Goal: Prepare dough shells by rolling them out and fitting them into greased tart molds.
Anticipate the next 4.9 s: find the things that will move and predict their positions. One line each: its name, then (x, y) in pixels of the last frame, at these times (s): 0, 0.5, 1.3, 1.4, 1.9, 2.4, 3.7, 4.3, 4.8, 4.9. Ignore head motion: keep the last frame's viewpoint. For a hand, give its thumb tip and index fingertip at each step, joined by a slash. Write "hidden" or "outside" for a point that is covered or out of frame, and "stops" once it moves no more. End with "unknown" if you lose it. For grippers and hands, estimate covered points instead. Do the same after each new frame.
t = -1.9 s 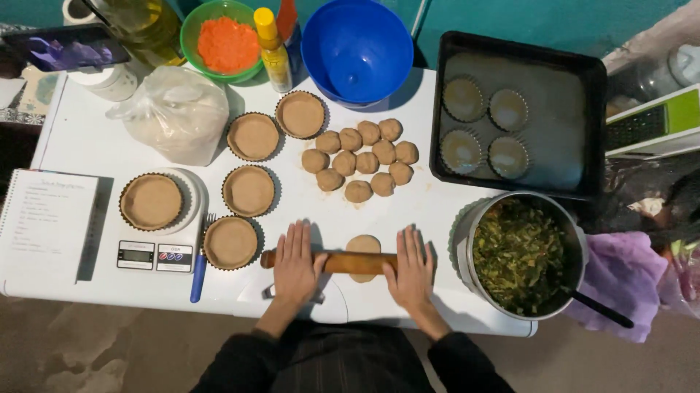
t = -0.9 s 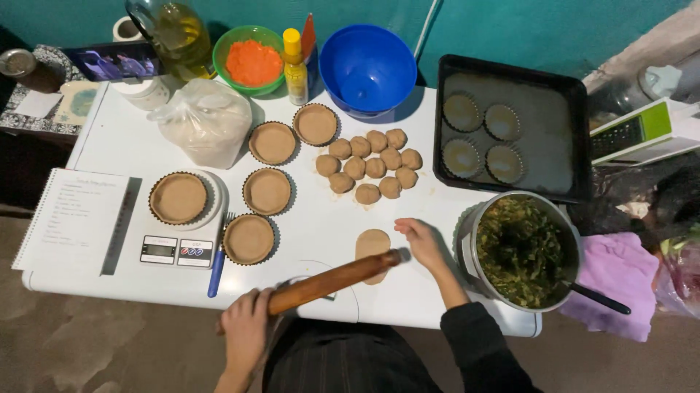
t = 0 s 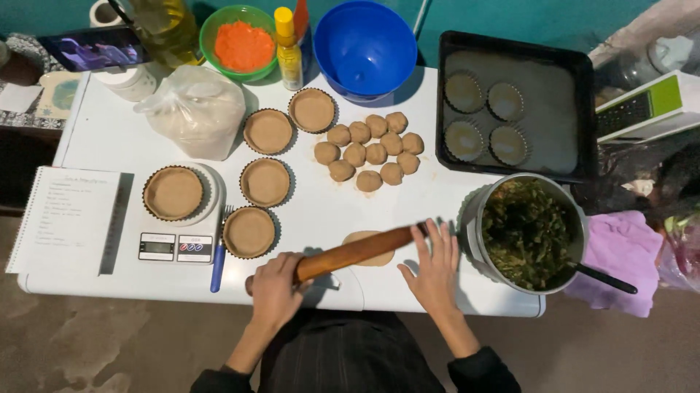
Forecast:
wooden rolling pin: (341, 258) (353, 218) (354, 196) (355, 209) (357, 202) (363, 196) (296, 207) (305, 207) stops
left hand: (309, 279)/(300, 254) (335, 221)/(318, 191) (330, 202)/(316, 174) (331, 229)/(321, 201) (332, 204)/(322, 174) (338, 187)/(326, 159) (296, 258)/(274, 251) (363, 230)/(363, 223) (348, 240)/(365, 227) (352, 239)/(368, 230)
right hand: (402, 261)/(421, 226) (385, 227)/(404, 195) (388, 204)/(403, 177) (389, 233)/(403, 205) (386, 211)/(402, 183) (389, 198)/(405, 170) (375, 218)/(379, 211) (375, 239)/(379, 219) (385, 242)/(382, 231) (390, 235)/(386, 226)

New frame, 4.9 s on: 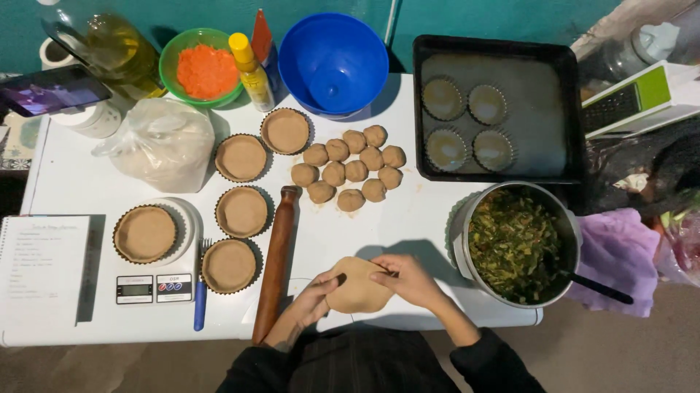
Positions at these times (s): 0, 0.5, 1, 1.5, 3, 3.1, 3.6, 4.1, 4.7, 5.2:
flattened piece of brown dough: (358, 285) (309, 283) (295, 302) (345, 308) (357, 267) stops
fluted metal tart mold: (447, 150) (446, 152) (388, 231) (359, 264) hidden hidden (357, 269) stops
left hand: (334, 283)/(352, 269) (304, 283)/(315, 274) (292, 311)/(296, 295) (336, 308)/(344, 292) (339, 276)/(341, 257) (341, 278)/(341, 255) (342, 297)/(351, 288) (333, 290)/(345, 279) (336, 295)/(348, 288) (335, 299)/(349, 288)
right hand: (374, 276)/(370, 265) (462, 137)/(466, 129) (417, 220)/(417, 214) (391, 271)/(379, 267) (369, 264)/(380, 257) (372, 264)/(384, 257) (380, 292)/(373, 286) (379, 296)/(367, 292) (363, 298)/(356, 293) (369, 299)/(360, 294)

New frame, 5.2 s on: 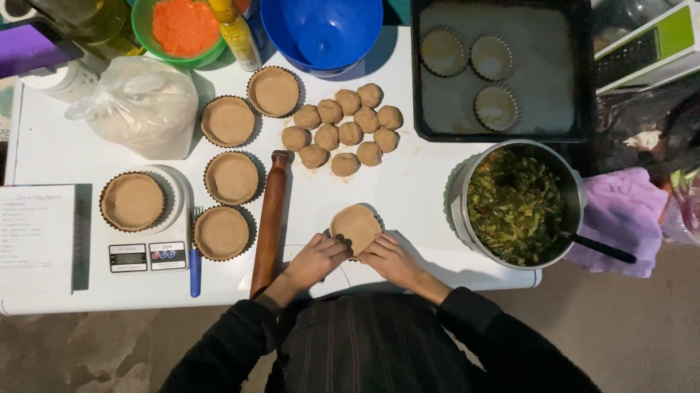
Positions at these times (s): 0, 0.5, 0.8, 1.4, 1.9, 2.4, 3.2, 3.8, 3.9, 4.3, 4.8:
left hand: (334, 262)/(348, 252) (353, 267)/(362, 257) (360, 267)/(364, 253) (366, 265)/(370, 247) (364, 266)/(373, 248) (359, 253)/(360, 230) (350, 217)/(348, 211) (346, 222)/(344, 212) stops
right hand: (368, 262)/(359, 257) (374, 238)/(386, 248) (375, 235)/(386, 245) (373, 227)/(386, 231) (371, 221)/(384, 224) (370, 225)/(360, 213) (361, 218)/(365, 208) (360, 221)/(364, 212) (361, 219)/(367, 214) (359, 219)/(367, 213) (353, 219)/(357, 215)

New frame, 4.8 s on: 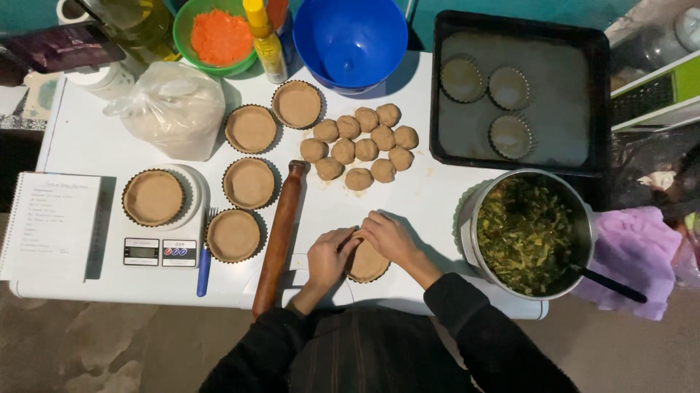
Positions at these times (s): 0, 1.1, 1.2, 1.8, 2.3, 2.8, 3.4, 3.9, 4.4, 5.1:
left hand: (355, 240)/(352, 228) (350, 233)/(344, 220) (349, 237)/(341, 222) (343, 237)/(338, 222) (340, 236)/(338, 229) (343, 240)/(340, 229) (342, 244)/(338, 232) (339, 240)/(336, 230) (343, 237)/(337, 231) (340, 237)/(334, 236)
right hand: (362, 233)/(366, 230) (360, 226)/(364, 219) (356, 228)/(357, 219) (349, 229)/(351, 223) (351, 230)/(350, 224) (347, 232)/(352, 227) (343, 240)/(347, 234) (350, 243)/(356, 232) (364, 242)/(382, 240) (371, 248)/(385, 252)

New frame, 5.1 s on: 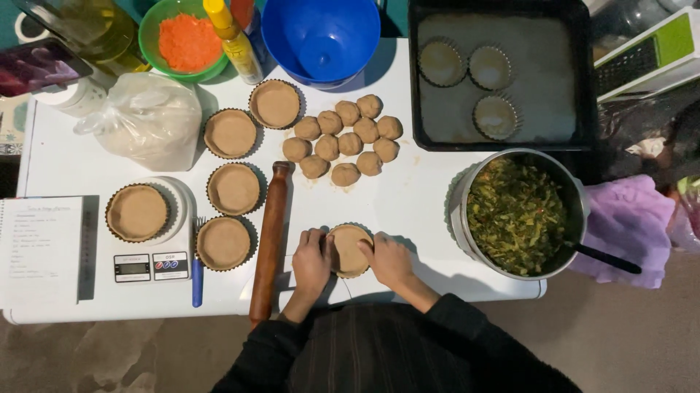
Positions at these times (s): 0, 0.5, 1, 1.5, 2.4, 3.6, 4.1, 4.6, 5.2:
flattened piece of brown dough: (349, 250) (347, 248) (352, 247) (356, 249) (355, 250) (360, 252) (362, 254) stops
fluted metal tart mold: (349, 251) (347, 249) (351, 248) (355, 250) (352, 251) (358, 252) (361, 255) stops
left hand: (330, 237)/(323, 236) (346, 266)/(323, 226) (346, 283)/(339, 217) (362, 287)/(335, 224) (363, 284)/(339, 225) (364, 294)/(338, 228) (363, 290)/(345, 231) (367, 289)/(344, 231) (358, 296)/(346, 226)
right hand: (362, 244)/(377, 248) (364, 244)/(376, 239) (371, 245)/(365, 219) (366, 234)/(376, 233) (360, 234)/(372, 232) (377, 244)/(382, 223) (370, 242)/(386, 240) (372, 263)/(391, 235) (383, 265)/(395, 229)

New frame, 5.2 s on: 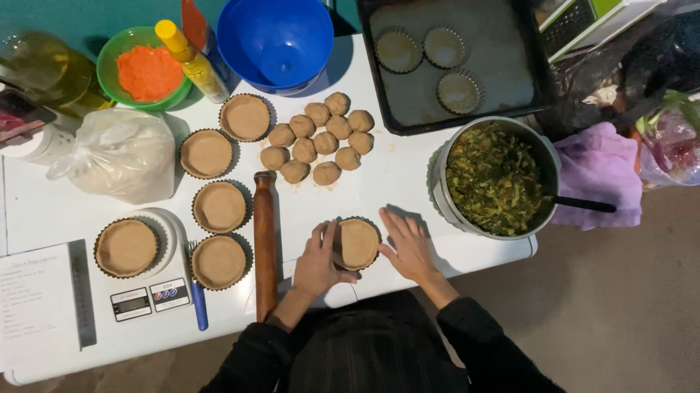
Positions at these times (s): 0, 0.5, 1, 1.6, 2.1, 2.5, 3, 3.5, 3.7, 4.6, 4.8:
left hand: (356, 284)/(332, 218) (351, 277)/(343, 218) (361, 278)/(331, 222) (363, 276)/(330, 222) (366, 278)/(334, 222) (369, 278)/(329, 224) (360, 276)/(327, 227) (360, 276)/(324, 229) stops
right hand: (375, 249)/(380, 213) (366, 258)/(373, 223) (362, 229)/(371, 224) (365, 236)/(380, 231) (367, 238)/(379, 244) (367, 242)/(377, 244) (364, 227)/(371, 225) stops

